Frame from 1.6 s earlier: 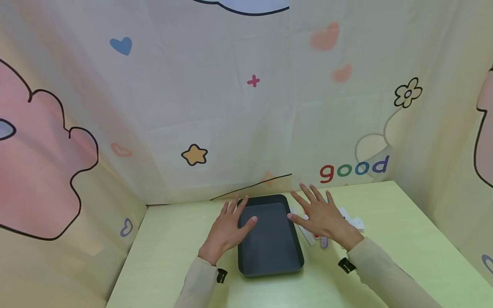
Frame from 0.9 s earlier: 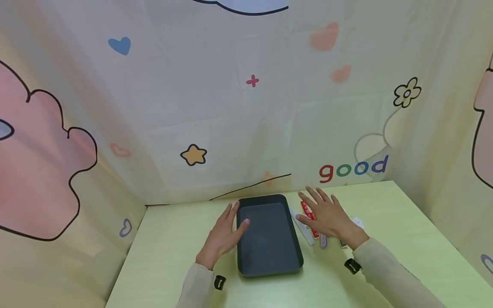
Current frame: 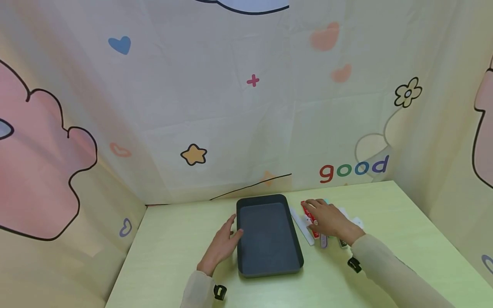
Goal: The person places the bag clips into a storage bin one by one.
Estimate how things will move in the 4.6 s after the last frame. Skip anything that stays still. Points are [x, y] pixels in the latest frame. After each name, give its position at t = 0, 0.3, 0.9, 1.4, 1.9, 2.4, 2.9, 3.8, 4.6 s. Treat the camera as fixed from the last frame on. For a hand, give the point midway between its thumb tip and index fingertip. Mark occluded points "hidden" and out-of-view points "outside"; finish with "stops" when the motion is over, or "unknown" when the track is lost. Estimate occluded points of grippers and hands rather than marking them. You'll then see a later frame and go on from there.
white bag clip: [303, 228] [303, 228] [303, 228] [304, 227] [303, 227] [300, 224] [300, 216] [279, 208] [261, 212]
left hand: [242, 216] [241, 220] [242, 224] [241, 227] stops
right hand: [304, 211] [304, 214] [303, 217] [302, 217] [302, 217] [302, 215] [301, 209] [283, 203] [266, 205]

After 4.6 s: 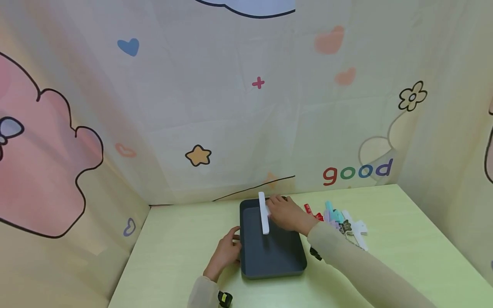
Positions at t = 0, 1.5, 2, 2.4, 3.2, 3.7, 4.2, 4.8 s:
white bag clip: [264, 213] [250, 226] stops
right hand: [269, 207] [255, 216] [255, 214] [256, 211] [278, 203] [300, 203] [312, 208] [313, 215]

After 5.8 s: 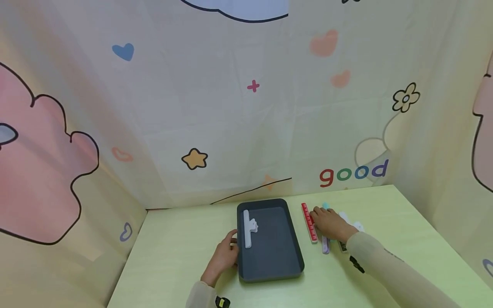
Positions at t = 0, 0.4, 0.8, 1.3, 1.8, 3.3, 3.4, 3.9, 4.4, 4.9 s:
red bag clip: [310, 222] [309, 219] [303, 214] [294, 213] [282, 212] [264, 223] stops
right hand: [310, 216] [310, 214] [305, 210] [297, 208] [285, 207] [267, 215] [267, 215] [267, 218] [269, 217] [277, 210]

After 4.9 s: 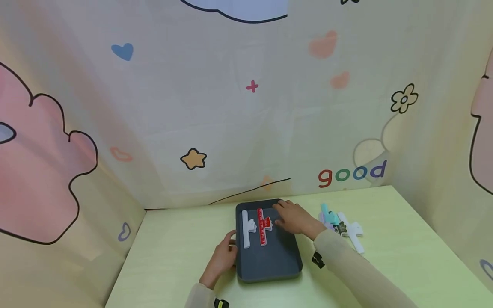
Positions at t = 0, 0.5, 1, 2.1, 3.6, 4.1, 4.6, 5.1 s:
lavender bag clip: [324, 222] [324, 222] [324, 222] [320, 232] [311, 225] [307, 219] [296, 215] [287, 213]
right hand: [275, 211] [288, 207] [305, 207] [322, 221] [315, 218] [311, 214] [300, 210] [292, 208]

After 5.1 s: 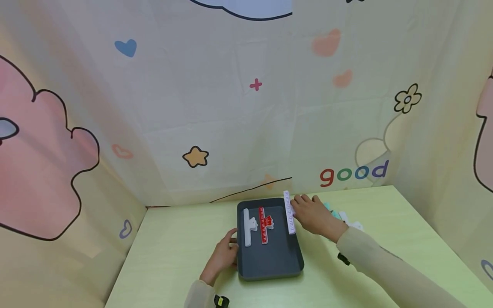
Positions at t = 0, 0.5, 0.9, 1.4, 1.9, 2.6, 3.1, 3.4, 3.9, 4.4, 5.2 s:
lavender bag clip: [290, 212] [282, 216] [279, 223] stops
right hand: [293, 207] [285, 210] [282, 214] [283, 216] [281, 216] [281, 213] [285, 214] [290, 213] [305, 207] [321, 201] [328, 212]

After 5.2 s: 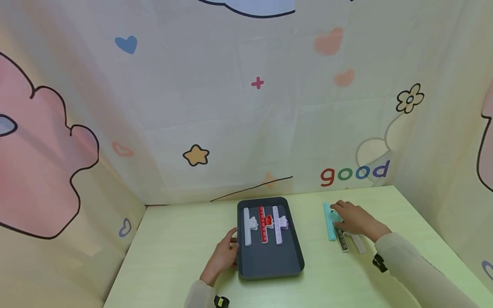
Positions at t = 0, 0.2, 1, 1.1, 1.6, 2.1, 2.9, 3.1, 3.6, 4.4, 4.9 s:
turquoise bag clip: [330, 221] [330, 221] [328, 220] [327, 219] [328, 219] [325, 217] [314, 218] [310, 218] [291, 220] [270, 234] [258, 241]
right hand: [329, 212] [328, 214] [329, 215] [329, 215] [328, 213] [322, 209] [311, 208] [307, 208] [294, 211] [272, 222] [261, 229]

